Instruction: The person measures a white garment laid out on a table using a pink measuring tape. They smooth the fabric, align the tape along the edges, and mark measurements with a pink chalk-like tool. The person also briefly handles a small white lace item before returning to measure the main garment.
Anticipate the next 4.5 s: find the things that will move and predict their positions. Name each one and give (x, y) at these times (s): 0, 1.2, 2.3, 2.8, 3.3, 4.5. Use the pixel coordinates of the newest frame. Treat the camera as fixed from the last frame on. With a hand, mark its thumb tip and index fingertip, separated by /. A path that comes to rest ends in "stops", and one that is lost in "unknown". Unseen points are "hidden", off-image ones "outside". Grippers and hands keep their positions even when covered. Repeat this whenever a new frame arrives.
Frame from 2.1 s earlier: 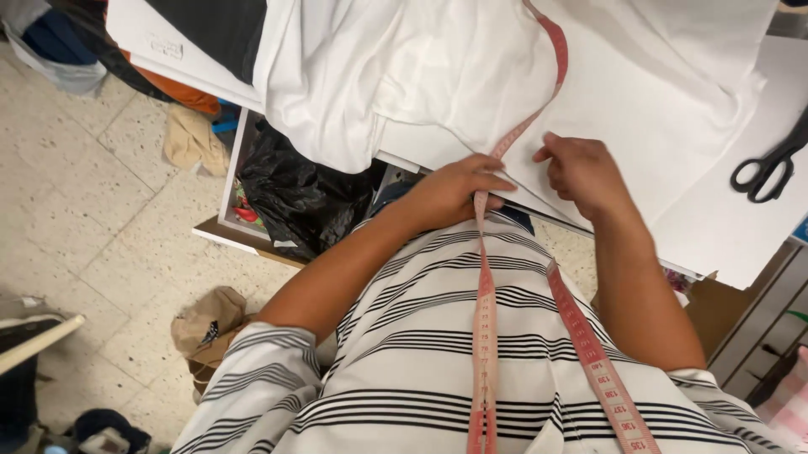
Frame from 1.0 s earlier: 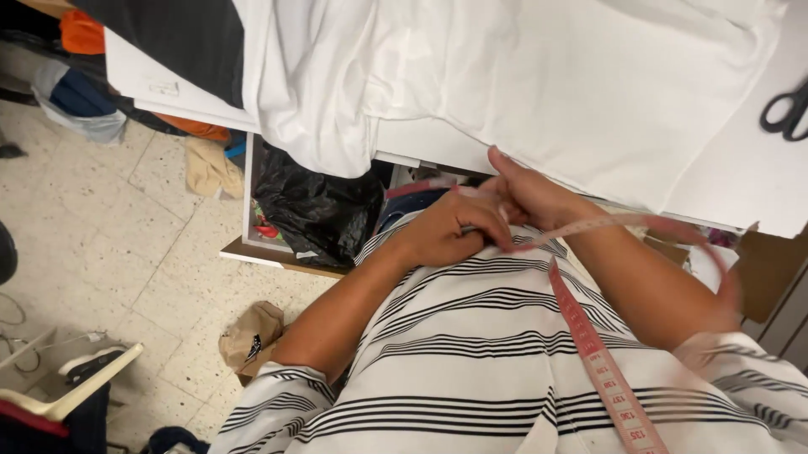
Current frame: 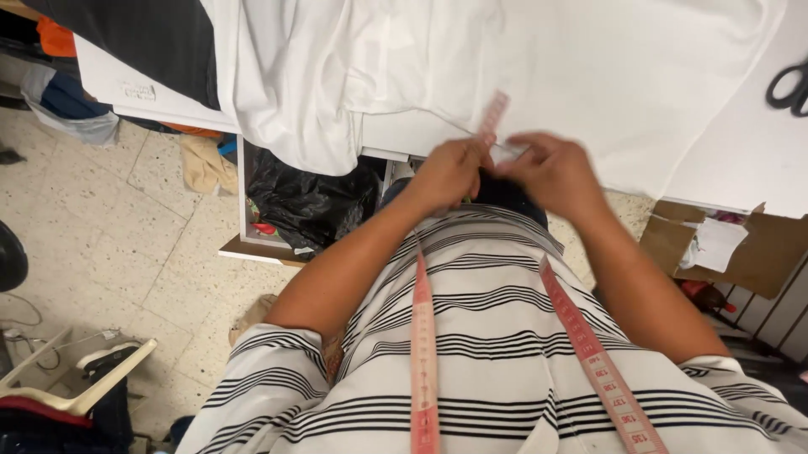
pink measuring tape: (485, 149) (458, 280) (451, 264) (462, 265) (467, 257) (454, 264)
left hand: (487, 138)/(494, 168) (459, 154)/(434, 118) (474, 159)/(470, 153) (471, 159)/(475, 147) (475, 158)/(478, 145) (464, 188)/(475, 143)
right hand: (493, 177)/(504, 152) (489, 122)/(485, 116) unknown

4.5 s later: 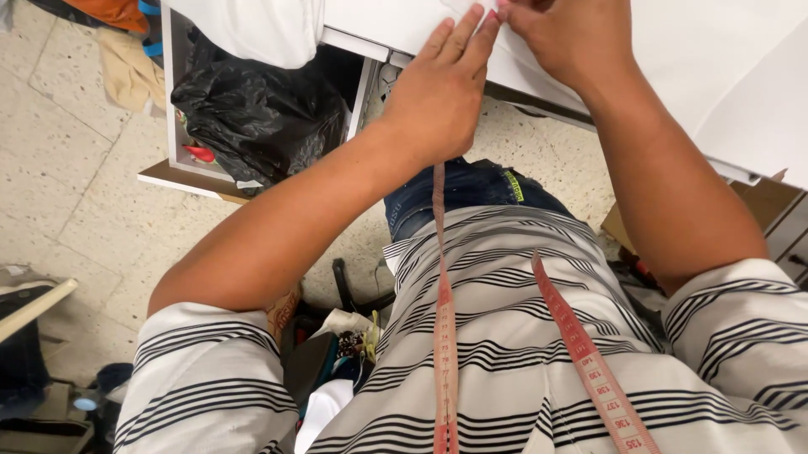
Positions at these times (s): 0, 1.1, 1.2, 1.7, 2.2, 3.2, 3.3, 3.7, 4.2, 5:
pink measuring tape: (438, 208) (440, 203) (438, 201) (441, 196) (436, 194) (453, 193) (454, 193) (439, 215) (519, 191) (525, 124)
white garment: (669, 44) (669, 44) (669, 44) (669, 44) (669, 44) (669, 44) (669, 44) (669, 44) (669, 44) outside
small pink chalk: (502, 13) (492, 17) (491, 18) (491, 11) (488, 15) (659, 22) (634, 102) hidden hidden hidden
left hand: (465, 108)/(487, 45) (460, 125)/(487, 42) (460, 124)/(490, 39) (460, 139)/(489, 43) (458, 141)/(485, 45) (428, 99)/(479, 56) (442, 99)/(470, 70) (498, 131)/(505, 129) outside outside

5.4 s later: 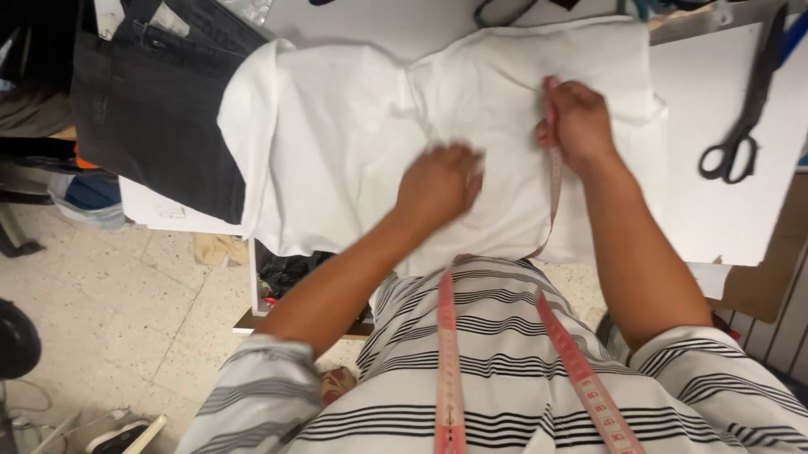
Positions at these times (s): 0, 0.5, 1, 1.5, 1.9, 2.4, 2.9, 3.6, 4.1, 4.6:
pink measuring tape: (473, 257) (479, 241) (475, 228) (469, 243) (479, 233) (478, 217) (481, 216) (490, 231) (513, 218) (537, 205)
white garment: (442, 132) (457, 142) (466, 143) (474, 143) (474, 153) stops
left hand: (475, 176)/(475, 157) (448, 93)/(441, 21) (484, 51)/(480, 42) (495, 59)/(482, 27) (496, 101)/(502, 77) (472, 84)/(498, 50) (494, 112)/(498, 80) (535, 116)/(534, 64) (520, 113)/(520, 95) (494, 45)/(503, 42)
right hand: (552, 76)/(555, 111) (629, 64)/(615, 93) (520, 80)/(534, 108) (561, 131)/(571, 162) (519, 50)/(511, 74) (500, 52)/(507, 78) (538, 51)/(530, 64) (552, 101)/(555, 123) unknown

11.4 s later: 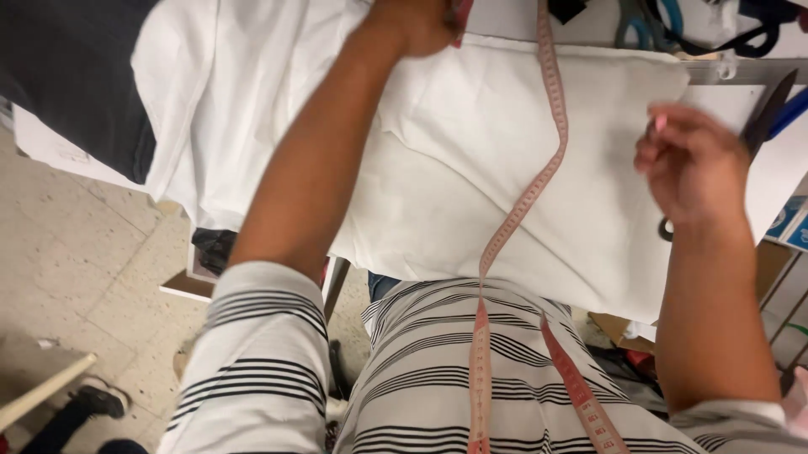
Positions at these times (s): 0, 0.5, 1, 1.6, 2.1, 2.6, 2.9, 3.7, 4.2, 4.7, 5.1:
pink measuring tape: (499, 237) (496, 259) (342, 396) (379, 420) (379, 420) (404, 327) (400, 346) (385, 413) (376, 380) (388, 382) (337, 367)
white garment: (417, 145) (417, 145) (417, 145) (427, 181) (428, 164) (372, 214) stops
small pink chalk: (660, 124) (609, 188) (569, 238) hidden hidden hidden hidden hidden hidden hidden hidden
left hand: (459, 37)/(453, 33) (516, 332)/(517, 328) (310, 319)/(301, 312) (366, 198)/(344, 152) (362, 179)/(342, 140) (398, 301)/(408, 295) (408, 320)/(415, 313) (375, 299)/(395, 317) (428, 291)/(438, 281) (411, 286)/(424, 272) (439, 285)/(446, 272)
right hand: (664, 133)/(655, 114) (587, 291)/(555, 289) (572, 242)/(570, 234) (637, 173)/(658, 161) (652, 133)/(667, 123) (544, 260)/(534, 248) (392, 334)/(413, 342) (379, 385)/(385, 361) (421, 310)/(411, 311) (439, 306)/(426, 295) (441, 286)/(425, 299)

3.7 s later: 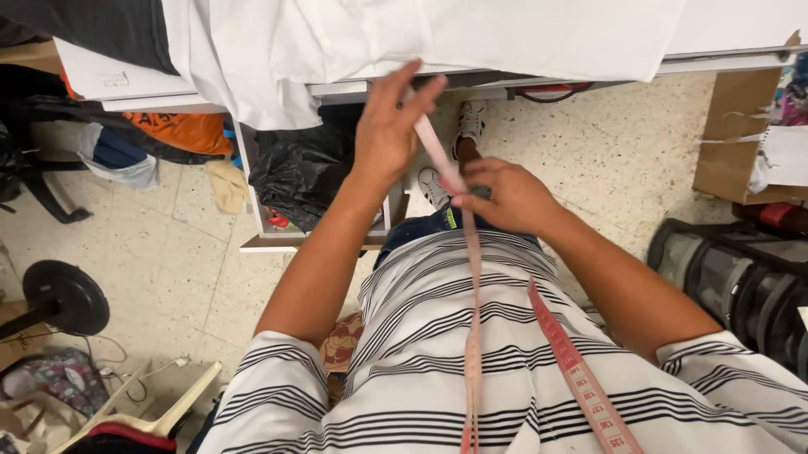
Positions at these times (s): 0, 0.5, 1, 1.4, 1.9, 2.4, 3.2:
pink measuring tape: (472, 246) (454, 228) (467, 224) (407, 216) (437, 207) (440, 199) (439, 193)
left hand: (419, 100)/(441, 79) (477, 83)/(483, 60) (454, 71)/(461, 34) (487, 71)/(490, 51) (489, 72)/(494, 53) (491, 73)/(487, 51) (485, 79)/(486, 53)
right hand: (454, 202)/(455, 189) (477, 115)/(467, 125) (495, 97)/(478, 102) (491, 80)/(478, 103) (481, 92)/(472, 106) (483, 89)/(471, 106) (539, 137)/(507, 124)

